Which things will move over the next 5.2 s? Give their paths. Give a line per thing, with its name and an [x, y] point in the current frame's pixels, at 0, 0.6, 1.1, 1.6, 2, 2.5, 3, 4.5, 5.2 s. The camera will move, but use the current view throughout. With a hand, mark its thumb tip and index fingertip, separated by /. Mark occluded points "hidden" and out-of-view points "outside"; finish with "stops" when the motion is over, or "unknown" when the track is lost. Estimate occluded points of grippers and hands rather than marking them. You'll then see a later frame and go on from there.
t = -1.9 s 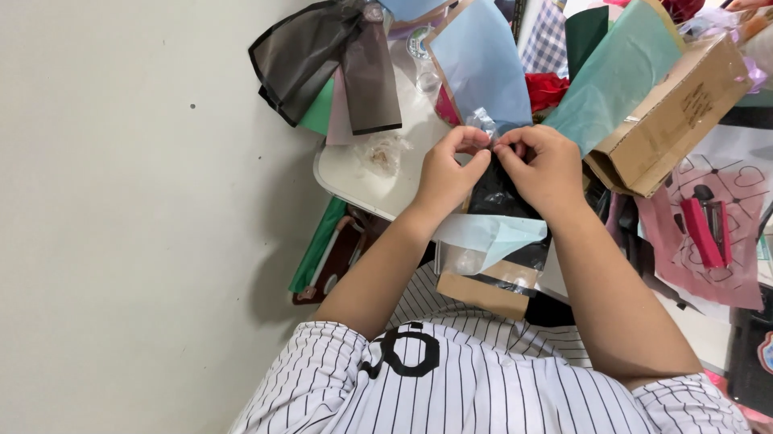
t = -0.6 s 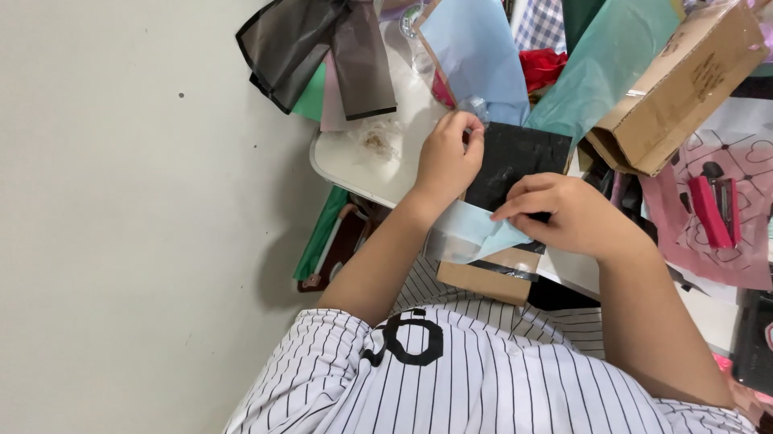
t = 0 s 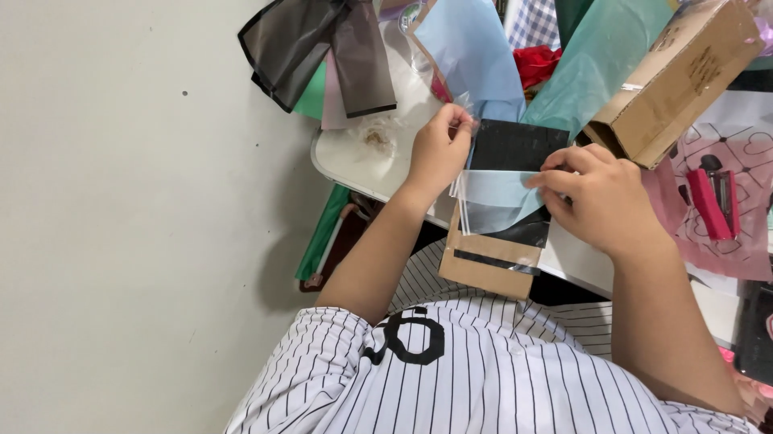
cardboard bouquet base with black panel and blue and green wraps: [510, 157] [497, 152] [492, 153] [494, 152] [495, 150] [505, 130] [505, 130] [508, 141] [515, 136]
pale blue wrapping sheet with white striped edge: [498, 199] [490, 192] [487, 195] [488, 194] [488, 190] [498, 172] [489, 172] [512, 172] [518, 155]
strip of clear tape: [469, 116] [474, 121] [478, 116] [478, 111] [467, 89] [480, 99] [470, 129] [526, 138] [559, 140]
left hand: [467, 122]/[470, 129] [473, 136]/[475, 131] [475, 134]/[471, 129] [482, 134]/[475, 123] [467, 109]/[465, 88] [473, 104]/[483, 99] [455, 129]/[470, 140] [501, 190]/[487, 176] [496, 174]/[514, 171]
right hand: [544, 181]/[531, 186] [504, 168]/[501, 140] [489, 169]/[488, 127] [489, 167]/[492, 126] [488, 166]/[492, 140] [505, 152]/[514, 150] [502, 172]/[501, 159] [574, 125]/[555, 120] [618, 122]/[574, 133]

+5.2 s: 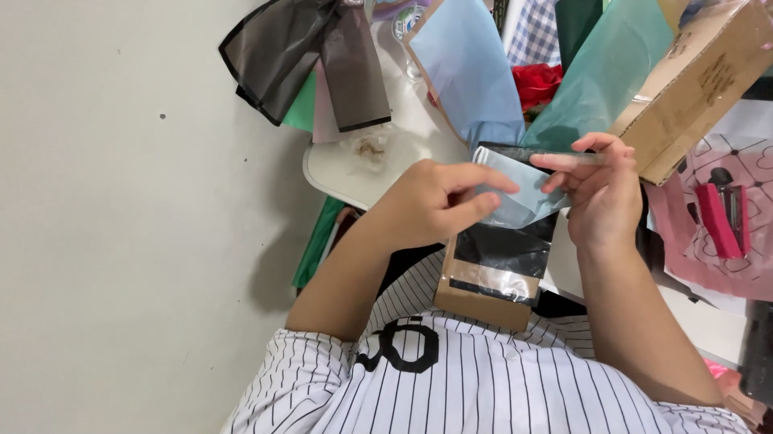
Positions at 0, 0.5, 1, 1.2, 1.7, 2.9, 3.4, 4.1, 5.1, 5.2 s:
cardboard bouquet base with black panel and blue and green wraps: [513, 157] [513, 157] [513, 157] [513, 157] [513, 157] [513, 157] [513, 157] [519, 173] [498, 176] [498, 176]
pale blue wrapping sheet with white striped edge: [517, 193] [514, 210] [514, 210] [514, 210] [514, 210] [520, 222] [515, 220] [529, 212] [491, 215] [488, 210]
strip of clear tape: [562, 158] [521, 156] [512, 168] [511, 168] [520, 169] [497, 181] [503, 174] [530, 159] [482, 159] [479, 163]
left hand: [494, 201]/[513, 197] [517, 163]/[512, 127] [504, 173]/[502, 159] [507, 170]/[499, 144] [506, 186]/[511, 185] [510, 217]/[514, 221] [518, 251]/[515, 239] [517, 248]/[516, 195] [497, 219]/[489, 172] [482, 192]/[465, 169]
right hand: [625, 142]/[578, 150] [569, 162]/[559, 148] [519, 179]/[516, 156] [516, 174]/[512, 158] [530, 168]/[527, 152] [524, 214]/[524, 202] [530, 193]/[524, 191] [571, 148]/[569, 140] [508, 158]/[504, 131] [528, 198]/[509, 138]

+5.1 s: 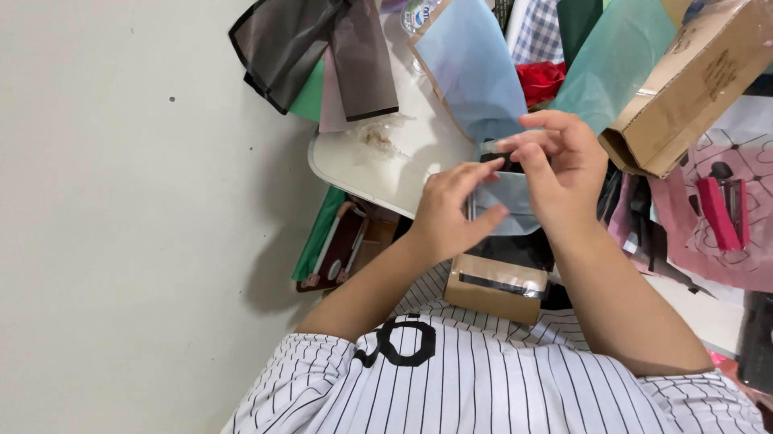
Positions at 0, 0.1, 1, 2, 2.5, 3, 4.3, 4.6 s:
cardboard bouquet base with black panel and blue and green wraps: [510, 166] [510, 166] [525, 171] [570, 207] [597, 203] [613, 180] [567, 152] [557, 146]
pale blue wrapping sheet with white striped edge: [507, 203] [503, 198] [523, 201] [622, 188] [632, 205] [651, 200] [619, 149] [605, 141]
strip of clear tape: [498, 147] [496, 150] [467, 155] [546, 292] [589, 273] [526, 245] [411, 190] [417, 183]
left hand: [508, 210]/[500, 163] [493, 183]/[476, 160] [467, 155]/[469, 167] [547, 230]/[556, 254] [528, 207]/[527, 233] [478, 189]/[481, 212] [380, 165]/[389, 157] [407, 175]/[390, 146]
right hand: [524, 146]/[520, 120] [547, 184]/[525, 126] [551, 205]/[566, 179] [557, 280]/[589, 201] [588, 281]/[606, 211] [605, 275]/[598, 219] [581, 222]/[584, 182] [573, 210]/[572, 175]

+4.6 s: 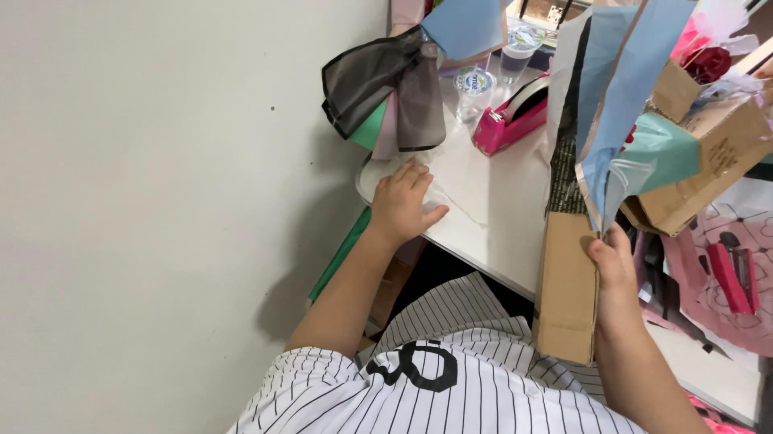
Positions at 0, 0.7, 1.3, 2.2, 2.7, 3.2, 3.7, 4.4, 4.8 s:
cardboard bouquet base with black panel and blue and green wraps: [580, 187] [610, 219] [632, 260] [638, 275] [609, 234] [587, 212] [606, 228] stops
pale blue wrapping sheet with white striped edge: [621, 187] [644, 209] [611, 273] [646, 286] [639, 281] [670, 263] [703, 263] [713, 321] [714, 311]
strip of clear tape: [457, 203] [474, 226] stops
left hand: [441, 205]/[429, 178] [444, 204]/[449, 171] [584, 323]/[552, 243] [559, 302]/[553, 241] [533, 248]/[539, 206] [525, 231]/[524, 198] [537, 239]/[519, 183] [604, 349]/[649, 304] [602, 352]/[641, 295]
right hand: [592, 240]/[591, 216] [603, 265]/[612, 234] [609, 311]/[637, 272] [667, 317]/[700, 299] [665, 308]/[661, 310] [671, 311]/[676, 291] [654, 321]/[708, 296] [710, 347]/[727, 352] [742, 371]/outside

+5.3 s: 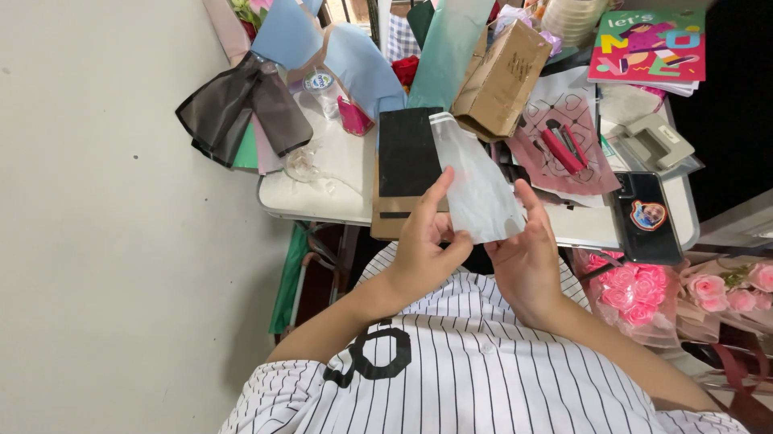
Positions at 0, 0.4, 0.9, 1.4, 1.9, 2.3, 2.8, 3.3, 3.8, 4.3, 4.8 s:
pale blue wrapping sheet with white striped edge: [477, 183] [496, 172] [504, 163] [499, 178] [488, 178] [491, 188] [498, 196] [501, 201] [477, 186] [469, 187] [432, 167]
left hand: [461, 235]/[442, 171] [463, 238]/[445, 179] [481, 223]/[479, 206] [479, 222]/[478, 223] [478, 225]/[478, 218] [484, 228]/[486, 219] [481, 231]/[479, 229] [479, 229]/[477, 230] [462, 210]/[461, 214] [408, 192]/[410, 192] [295, 170]/[293, 169]
right hand: [538, 218]/[524, 188] [572, 204]/[522, 177] [522, 210]/[518, 213] [500, 224]/[493, 222] [500, 224]/[490, 215] [501, 218]/[483, 213] [491, 232]/[490, 228] [487, 230]/[487, 230] [493, 222]/[490, 221] [504, 216]/[501, 210] [467, 190]/[468, 187]

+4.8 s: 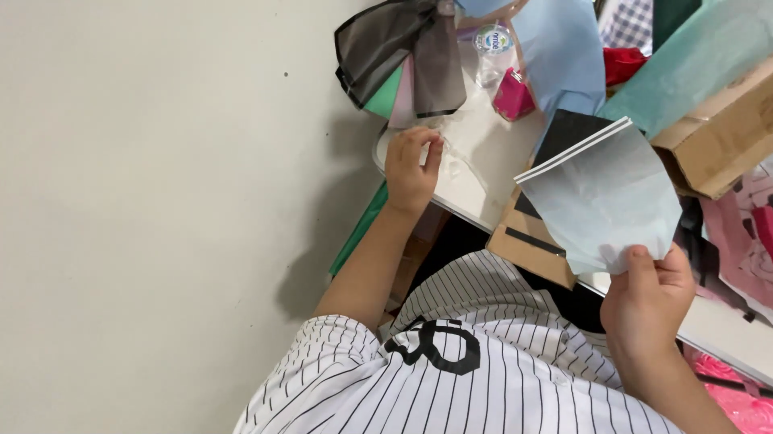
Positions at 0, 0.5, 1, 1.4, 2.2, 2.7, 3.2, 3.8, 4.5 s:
pale blue wrapping sheet with white striped edge: [601, 199] [557, 177] [588, 172] [627, 206] [694, 255] [685, 279] [681, 256] [684, 256] [668, 268]
left hand: [440, 141]/[437, 139] [436, 147]/[430, 140] [474, 174]/[467, 152] [630, 280]/[628, 265] [667, 317]/[670, 313] [646, 308]/[640, 311] [633, 283]/[629, 291] [644, 313]/[654, 296] [641, 307]/[640, 310]
right hand: [636, 247]/[639, 243] [595, 215]/[598, 212] [630, 216]/[628, 200] [653, 261]/[658, 245] [678, 315]/[661, 285] [635, 314]/[650, 305] [651, 308]/[656, 303] [665, 313]/[671, 301] [642, 309]/[643, 299]

